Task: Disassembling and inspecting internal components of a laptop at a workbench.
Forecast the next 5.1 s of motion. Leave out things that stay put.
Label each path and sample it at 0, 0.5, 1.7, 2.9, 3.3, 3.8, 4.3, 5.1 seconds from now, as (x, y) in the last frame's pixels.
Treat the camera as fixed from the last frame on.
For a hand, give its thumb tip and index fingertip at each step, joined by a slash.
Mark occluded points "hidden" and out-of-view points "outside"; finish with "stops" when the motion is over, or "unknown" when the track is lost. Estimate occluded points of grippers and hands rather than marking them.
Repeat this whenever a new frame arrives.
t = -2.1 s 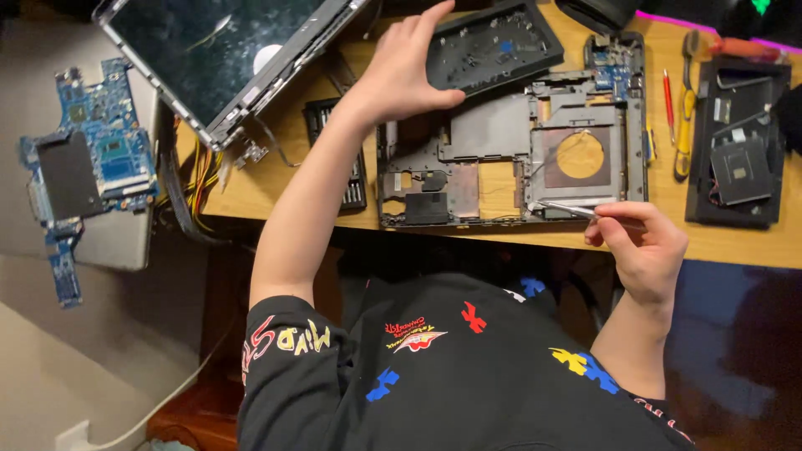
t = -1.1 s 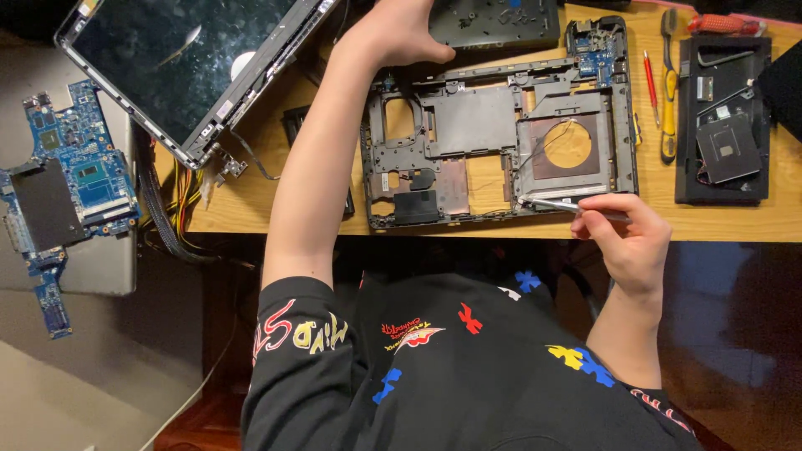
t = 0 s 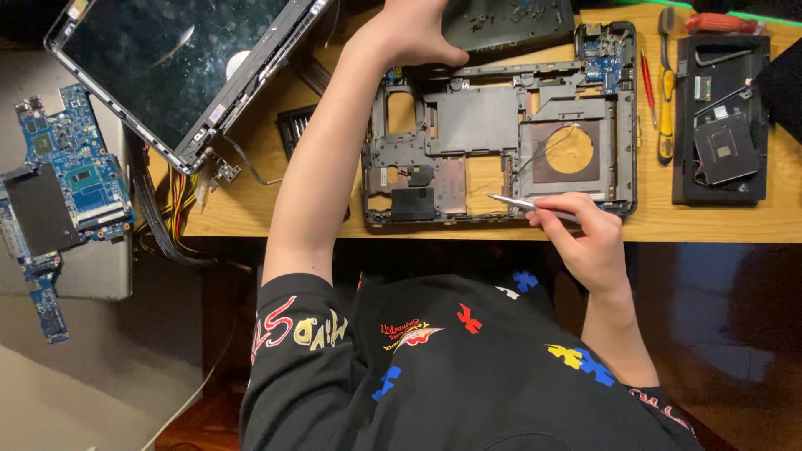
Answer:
black tray of screws: (504, 23) hidden outside outside (511, 14) (510, 29) (502, 29) (502, 29)
silver precision screwdriver: (539, 208) (540, 212) (538, 227) (534, 207) (530, 207) (534, 205) (548, 200) (531, 224)
right hand: (542, 210)/(542, 201) (543, 216)/(542, 204) (558, 231)/(556, 220) (547, 206)/(541, 201) (545, 207)/(540, 202) (547, 205)/(541, 200) (563, 201)/(558, 196) (552, 228)/(549, 214)

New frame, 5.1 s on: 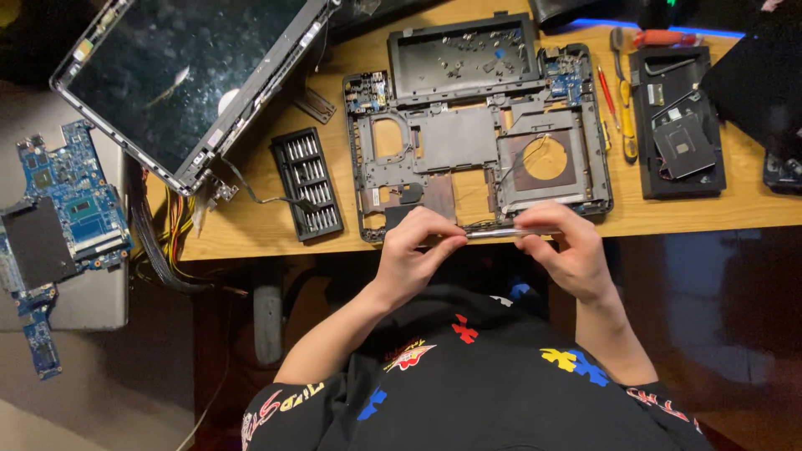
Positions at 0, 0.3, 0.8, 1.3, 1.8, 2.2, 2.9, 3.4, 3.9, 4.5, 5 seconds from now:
silver precision screwdriver: (506, 232) (505, 232) (490, 226) (476, 211) (445, 222) (439, 223) hidden hidden hidden (446, 199) (458, 188)
left hand: (463, 241)/(457, 233) (461, 240)/(457, 234) (442, 237)/(435, 227) (414, 245)/(409, 225) (421, 240)/(414, 224) (421, 240)/(415, 223) (423, 241)/(417, 225) (425, 241)/(418, 223) (427, 240)/(418, 225) (429, 233)/(421, 213) (439, 207)/(433, 200)
right hand: (526, 235)/(523, 222) (525, 231)/(520, 216) (519, 225)/(510, 217) (481, 212)/(481, 201) (453, 224)/(460, 212) (446, 223)/(453, 211) (430, 227)/(429, 211) (425, 231)/(446, 207) (435, 235)/(424, 215) (446, 197)/(447, 184) (461, 181)/(458, 168)

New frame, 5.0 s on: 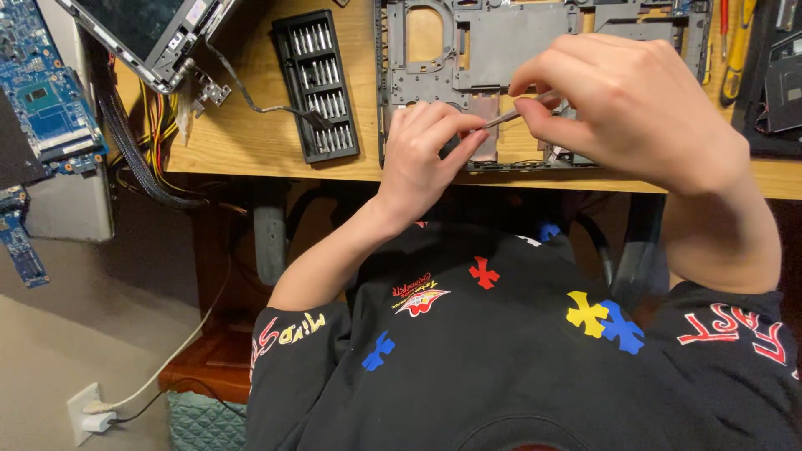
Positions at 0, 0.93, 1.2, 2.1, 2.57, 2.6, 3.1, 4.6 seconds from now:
silver precision screwdriver: (516, 113) (601, 89) (604, 90) (603, 88) (598, 90) (600, 89) (521, 113) hidden
small screwdriver bit: hidden (539, 91) (542, 92) (546, 90) (541, 91) (541, 91) (474, 130) hidden
left hand: (483, 136)/(478, 126) (491, 20)/(474, 30) outside outside outside outside (434, 205)/(428, 167) (436, 193)/(420, 156)
right hand: (528, 104)/(527, 85) (623, 78)/(624, 74) (621, 80)/(622, 74) (617, 78)/(618, 75) (616, 78)/(615, 74) (618, 78)/(618, 74) (532, 114)/(536, 94) (398, 164)/(396, 147)

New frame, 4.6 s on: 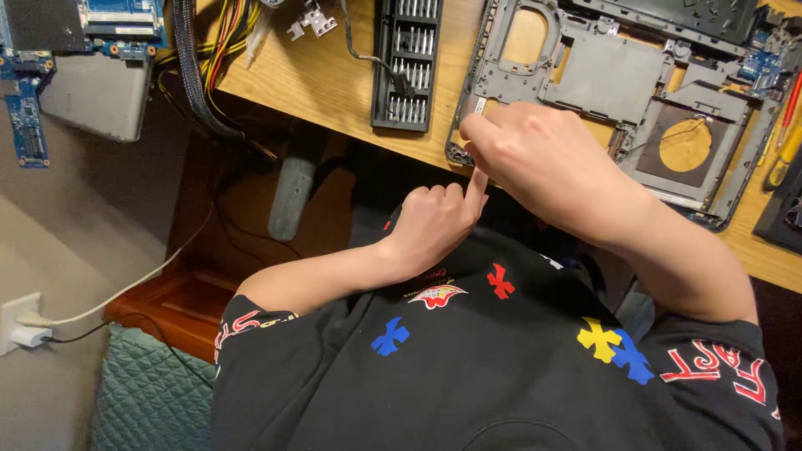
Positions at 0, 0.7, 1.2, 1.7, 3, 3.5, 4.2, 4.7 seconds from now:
silver precision screwdriver: hidden hidden hidden (538, 141) (609, 198) stops
left hand: (479, 200)/(480, 159) (480, 202)/(483, 158) (479, 199)/(483, 153) (494, 205)/(500, 160) (561, 176)/(572, 175) (557, 174)/(570, 170) (560, 178)/(561, 181) (560, 177)/(562, 176)
right hand: (480, 160)/(487, 144) (489, 165)/(483, 135) (487, 165)/(492, 141) (561, 157)/(554, 135) (621, 212)/(627, 197) (620, 212)/(619, 193) (633, 211)/(626, 191) (627, 212)/(625, 191)

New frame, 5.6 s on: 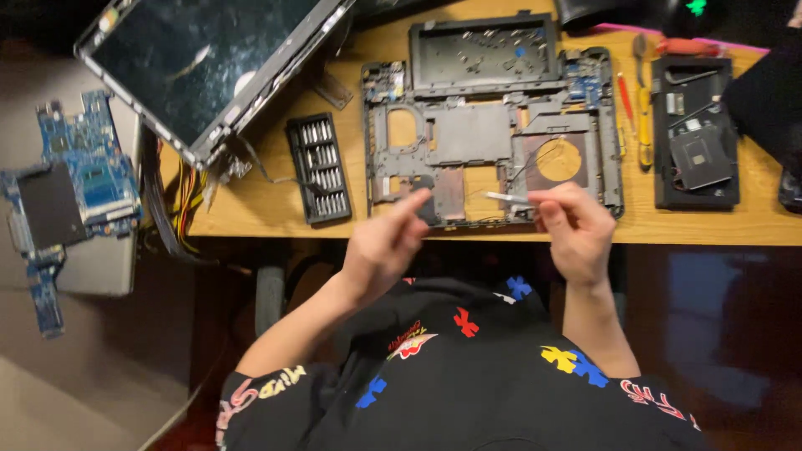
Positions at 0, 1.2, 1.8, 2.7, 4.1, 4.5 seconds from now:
silver precision screwdriver: (524, 200) (394, 210) (384, 215) (393, 206) (496, 222) (508, 224)
small screwdriver bit: (489, 194) hidden hidden hidden hidden (407, 178)
left hand: (425, 226)/(425, 199) (409, 262)/(411, 217) (409, 260)/(413, 216) (422, 254)/(412, 215) (457, 210)/(461, 209) (386, 162)/(389, 162)
right hand: (542, 204)/(535, 197) (404, 209)/(407, 203) (391, 212)/(402, 203) (409, 212)/(406, 198) (497, 230)/(498, 221) (499, 231)/(510, 216)

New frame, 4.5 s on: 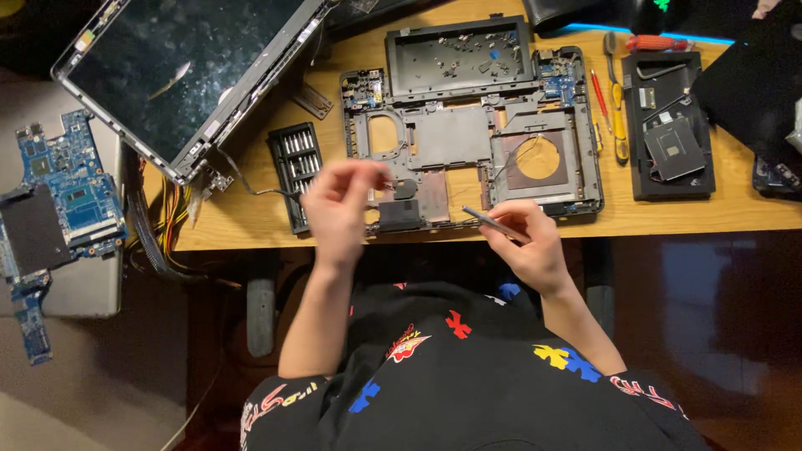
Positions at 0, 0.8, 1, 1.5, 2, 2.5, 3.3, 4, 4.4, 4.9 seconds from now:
silver precision screwdriver: (494, 224) (505, 211) (505, 214) (503, 213) (499, 213) (495, 214) (489, 222) (486, 230) (488, 237) (486, 245)
small screwdriver bit: (390, 184) (303, 149) hidden hidden hidden hidden hidden hidden hidden hidden
left hand: (368, 170)/(372, 169) (294, 149)/(289, 150) (295, 148)/(288, 153) (300, 155)/(289, 163) (307, 179)/(291, 163) (304, 170)/(296, 161) (419, 198)/(434, 190) (448, 225)/(451, 217) (455, 241)/(460, 229) (462, 253)/(468, 235)
right hand: (485, 231)/(495, 216) (494, 214)/(504, 206) (495, 216)/(504, 208) (492, 216)/(503, 207) (490, 216)/(497, 208) (490, 219)/(497, 204) (494, 223)/(487, 215) (491, 233)/(489, 220) (496, 241)/(494, 229) (494, 251)/(491, 239)

